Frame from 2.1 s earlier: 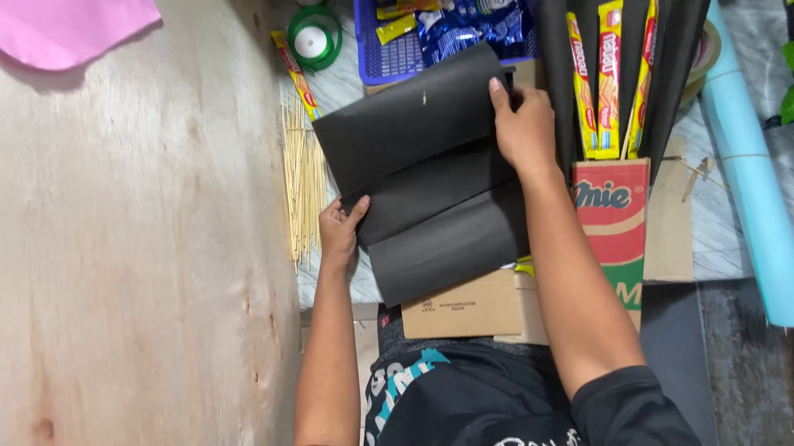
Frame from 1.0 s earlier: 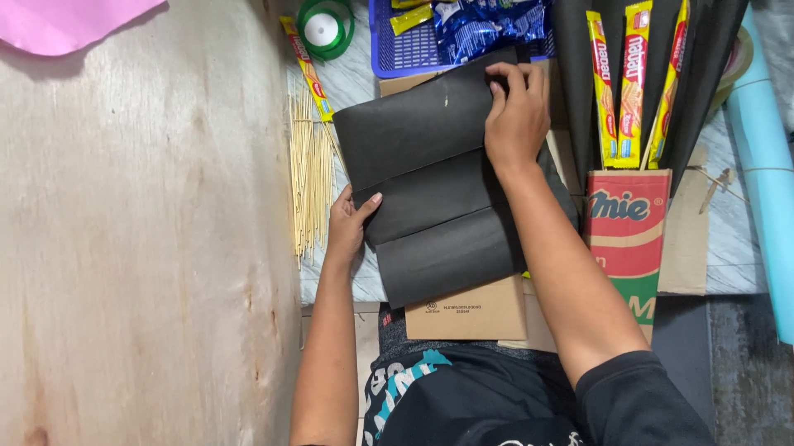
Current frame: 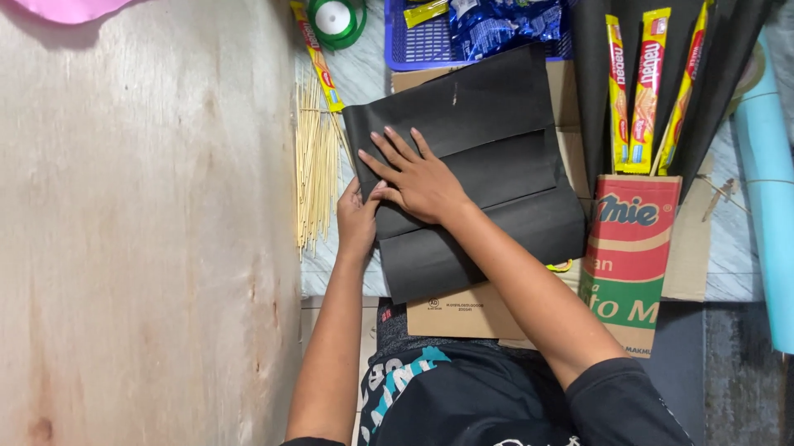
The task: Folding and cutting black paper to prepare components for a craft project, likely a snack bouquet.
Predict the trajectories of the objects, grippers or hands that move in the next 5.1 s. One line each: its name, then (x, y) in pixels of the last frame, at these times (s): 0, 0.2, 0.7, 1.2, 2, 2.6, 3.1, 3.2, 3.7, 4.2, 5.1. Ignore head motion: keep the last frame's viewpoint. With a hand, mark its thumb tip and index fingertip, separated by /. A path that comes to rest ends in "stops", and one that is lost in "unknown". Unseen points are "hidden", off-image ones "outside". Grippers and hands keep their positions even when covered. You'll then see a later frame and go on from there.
left hand: (381, 185)/(379, 174) (376, 181)/(379, 171) (380, 179)/(378, 170) (383, 179)/(382, 175) (376, 179)/(382, 179) (378, 185)/(383, 180) (386, 196)/(384, 181) (385, 198)/(385, 185) (387, 221)/(385, 204) (385, 222)/(381, 226) (384, 198)/(384, 206)
right hand: (373, 197)/(362, 155) (377, 191)/(364, 153) (412, 213)/(405, 184) (424, 218)/(426, 180) (434, 209)/(430, 178) (443, 202)/(433, 173) (446, 202)/(433, 172) (449, 201)/(434, 172) (452, 201)/(435, 171) (449, 199)/(436, 171) (443, 201)/(438, 171)

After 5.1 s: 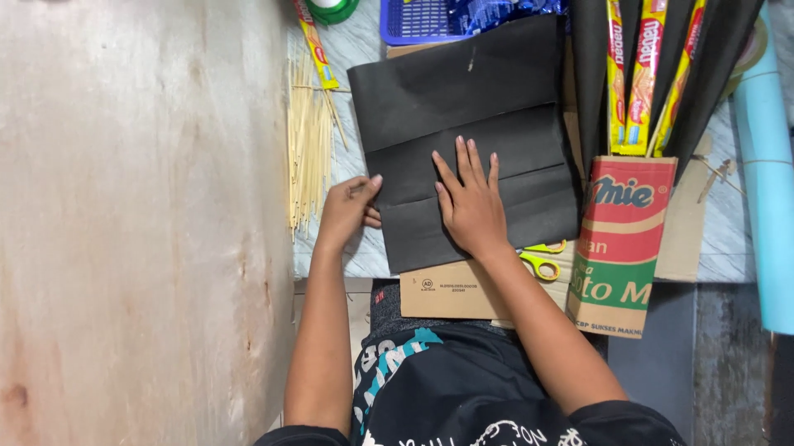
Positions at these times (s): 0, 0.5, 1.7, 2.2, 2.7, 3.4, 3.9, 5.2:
pleated black paper sheet: (464, 145) (463, 145) (462, 147) (457, 149) (460, 147) (353, 147) (341, 141) (481, 148)
left hand: (380, 180)/(380, 190) (370, 158)/(375, 168) (367, 154)/(375, 165) (399, 183)/(366, 157) (427, 205)/(411, 176) (344, 200)/(334, 194) (362, 198)/(339, 187) (404, 208)/(388, 195)
right hand: (439, 183)/(434, 153) (432, 187)/(430, 157) (433, 188)/(433, 160) (477, 183)/(485, 157) (522, 165)/(578, 128) (446, 201)/(449, 172) (421, 226)/(407, 234) (416, 207)/(420, 216)

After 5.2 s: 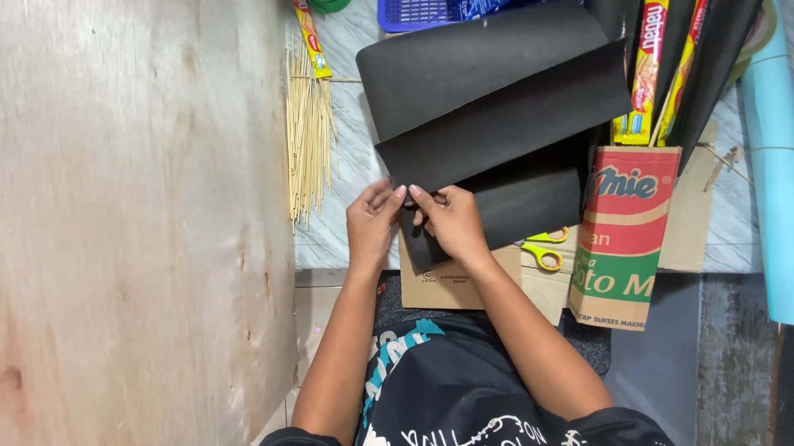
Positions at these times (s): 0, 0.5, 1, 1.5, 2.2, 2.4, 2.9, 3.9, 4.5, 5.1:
pleated black paper sheet: (484, 130) (481, 129) (474, 129) (461, 137) stops
left hand: (405, 192)/(389, 180) (403, 192)/(397, 187) (388, 155)/(391, 161) (362, 152)/(361, 150) (367, 145)/(374, 151) (366, 145)/(374, 151) (360, 136)/(369, 144) (348, 69)/(350, 80) (356, 91)/(365, 99) (342, 65)/(346, 78)
right hand: (417, 191)/(422, 200) (431, 185)/(449, 222) (432, 181)/(450, 137) (452, 166)/(457, 139) (469, 163)/(493, 134) (472, 160)/(502, 121) stops

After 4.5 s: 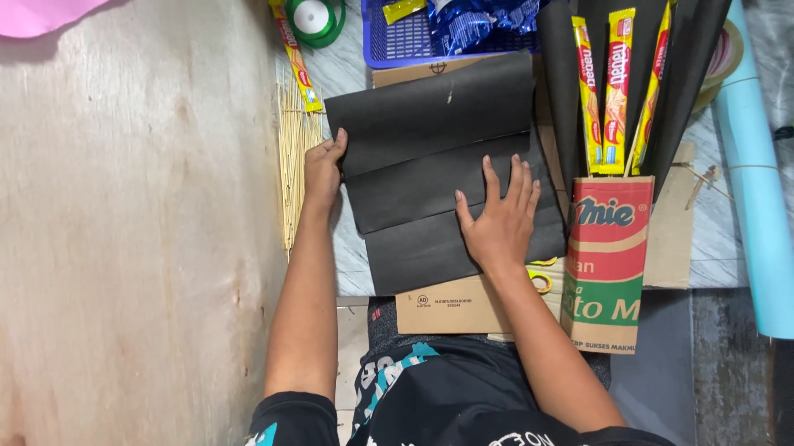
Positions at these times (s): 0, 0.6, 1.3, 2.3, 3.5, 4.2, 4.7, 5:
left hand: (342, 133)/(351, 140) (328, 110)/(332, 120) (324, 109)/(336, 116) (364, 223)/(354, 199) (359, 224)/(354, 202) (367, 234)/(350, 196) (353, 213)/(350, 197) (351, 195)/(367, 205)

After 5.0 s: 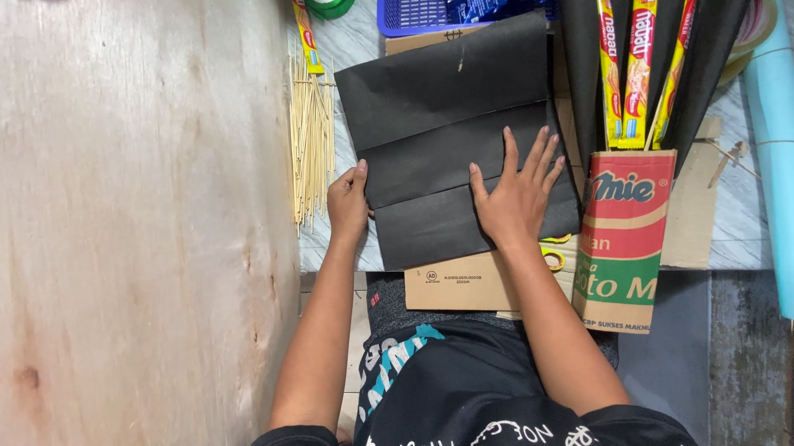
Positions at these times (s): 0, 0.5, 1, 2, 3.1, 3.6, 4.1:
left hand: (360, 165)/(375, 177) (356, 172)/(367, 168) (357, 172)/(335, 156) (355, 173)/(338, 150) (368, 191)/(338, 151) stops
right hand: (474, 166)/(510, 130) (472, 166)/(515, 126) (473, 165)/(518, 124) (484, 156)/(522, 124) (488, 149)/(532, 119) stops

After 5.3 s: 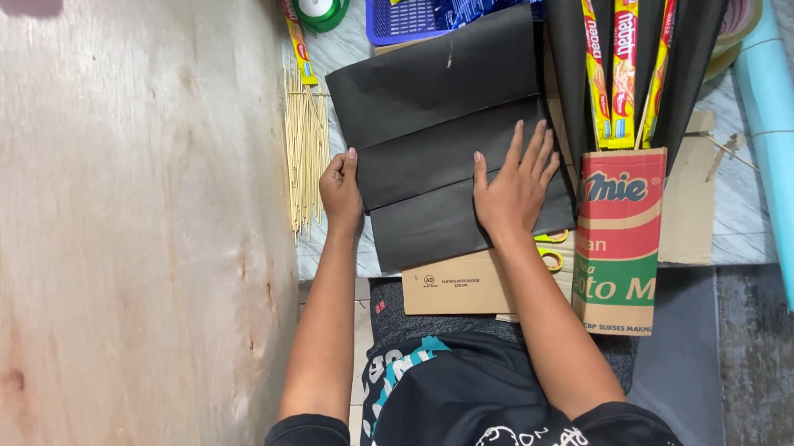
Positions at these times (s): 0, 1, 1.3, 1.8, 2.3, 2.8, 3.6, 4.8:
pleated black paper sheet: (449, 140) (449, 140) (448, 139) (447, 142) (448, 140) (448, 140) (449, 139) (431, 149)
left hand: (348, 154)/(363, 163) (351, 153)/(363, 164) (351, 156)/(363, 164) (350, 156)/(363, 168) (355, 156)/(364, 165) (356, 154)/(363, 163) (359, 153)/(365, 162) (354, 170)/(355, 167)
right hand: (478, 154)/(522, 123) (483, 156)/(517, 126) (484, 156)/(524, 122) (484, 157)/(522, 124) (485, 157)/(519, 125) (484, 157)/(520, 123) (489, 156)/(522, 121) (581, 224)/(703, 153)

